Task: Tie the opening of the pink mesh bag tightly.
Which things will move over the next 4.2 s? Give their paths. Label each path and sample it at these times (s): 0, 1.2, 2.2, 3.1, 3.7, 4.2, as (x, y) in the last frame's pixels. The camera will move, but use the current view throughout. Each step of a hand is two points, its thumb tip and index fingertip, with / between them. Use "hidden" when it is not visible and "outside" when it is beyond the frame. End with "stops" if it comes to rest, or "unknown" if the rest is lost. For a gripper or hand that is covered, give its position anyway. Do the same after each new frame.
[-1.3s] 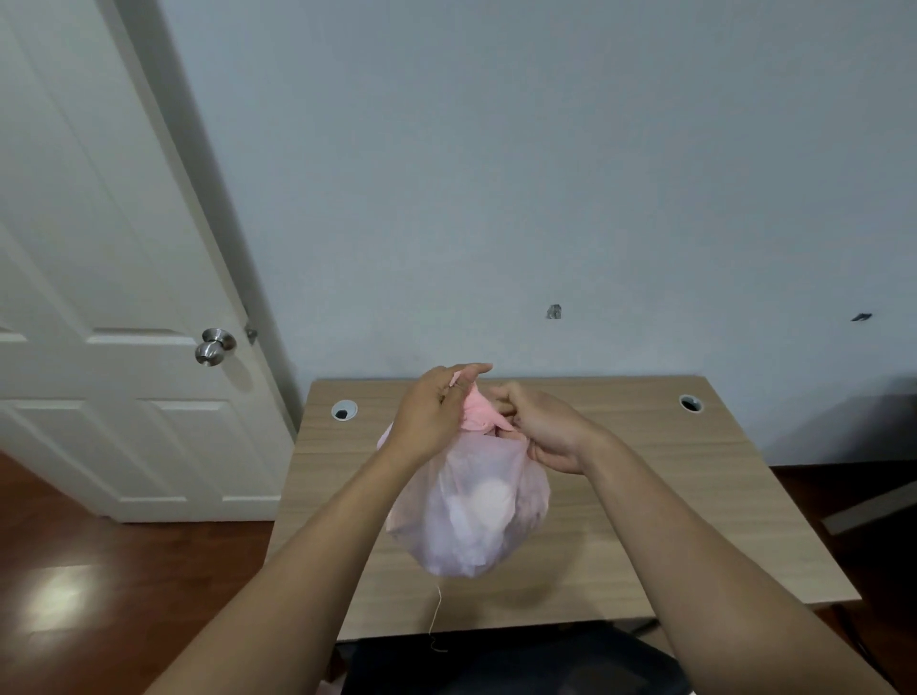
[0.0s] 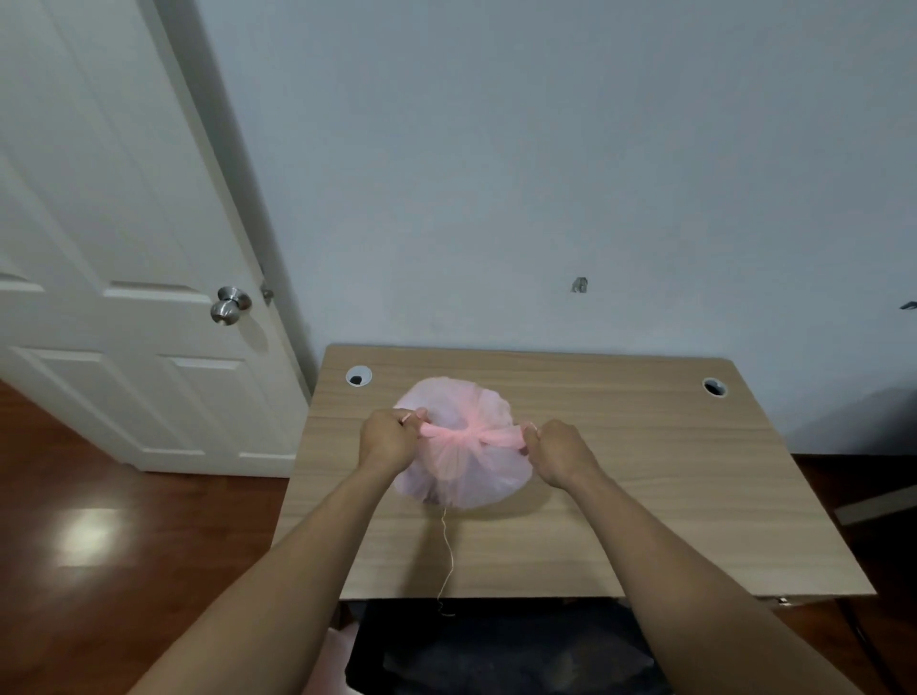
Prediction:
filled translucent pink bag: (461, 444) (488, 455) (481, 474) (469, 486) (474, 497) (463, 533)
left hand: (419, 411)/(424, 431) (466, 385)/(478, 395) (463, 386)/(475, 387) (470, 399)/(475, 411) (462, 429)/(465, 436) (443, 482)/(442, 493)
right hand: (524, 421)/(532, 454) (503, 378)/(505, 358) (481, 384)/(488, 390) (469, 434)/(482, 450) (479, 433)/(489, 466) (497, 493)/(526, 523)

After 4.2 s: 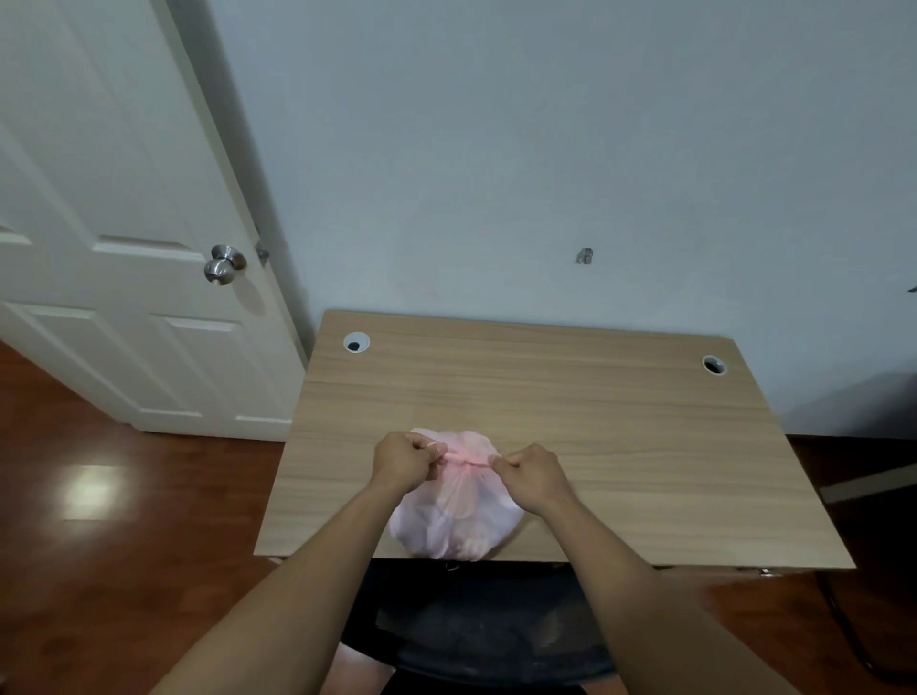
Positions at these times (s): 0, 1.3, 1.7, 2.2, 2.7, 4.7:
filled translucent pink bag: (457, 499) (482, 533) (369, 536) outside outside outside
left hand: (439, 449)/(437, 459) (457, 509)/(455, 504) (346, 567)/(344, 547) outside outside outside
right hand: (493, 461)/(520, 490) (501, 491)/(493, 472) (389, 515)/(391, 513) outside outside outside

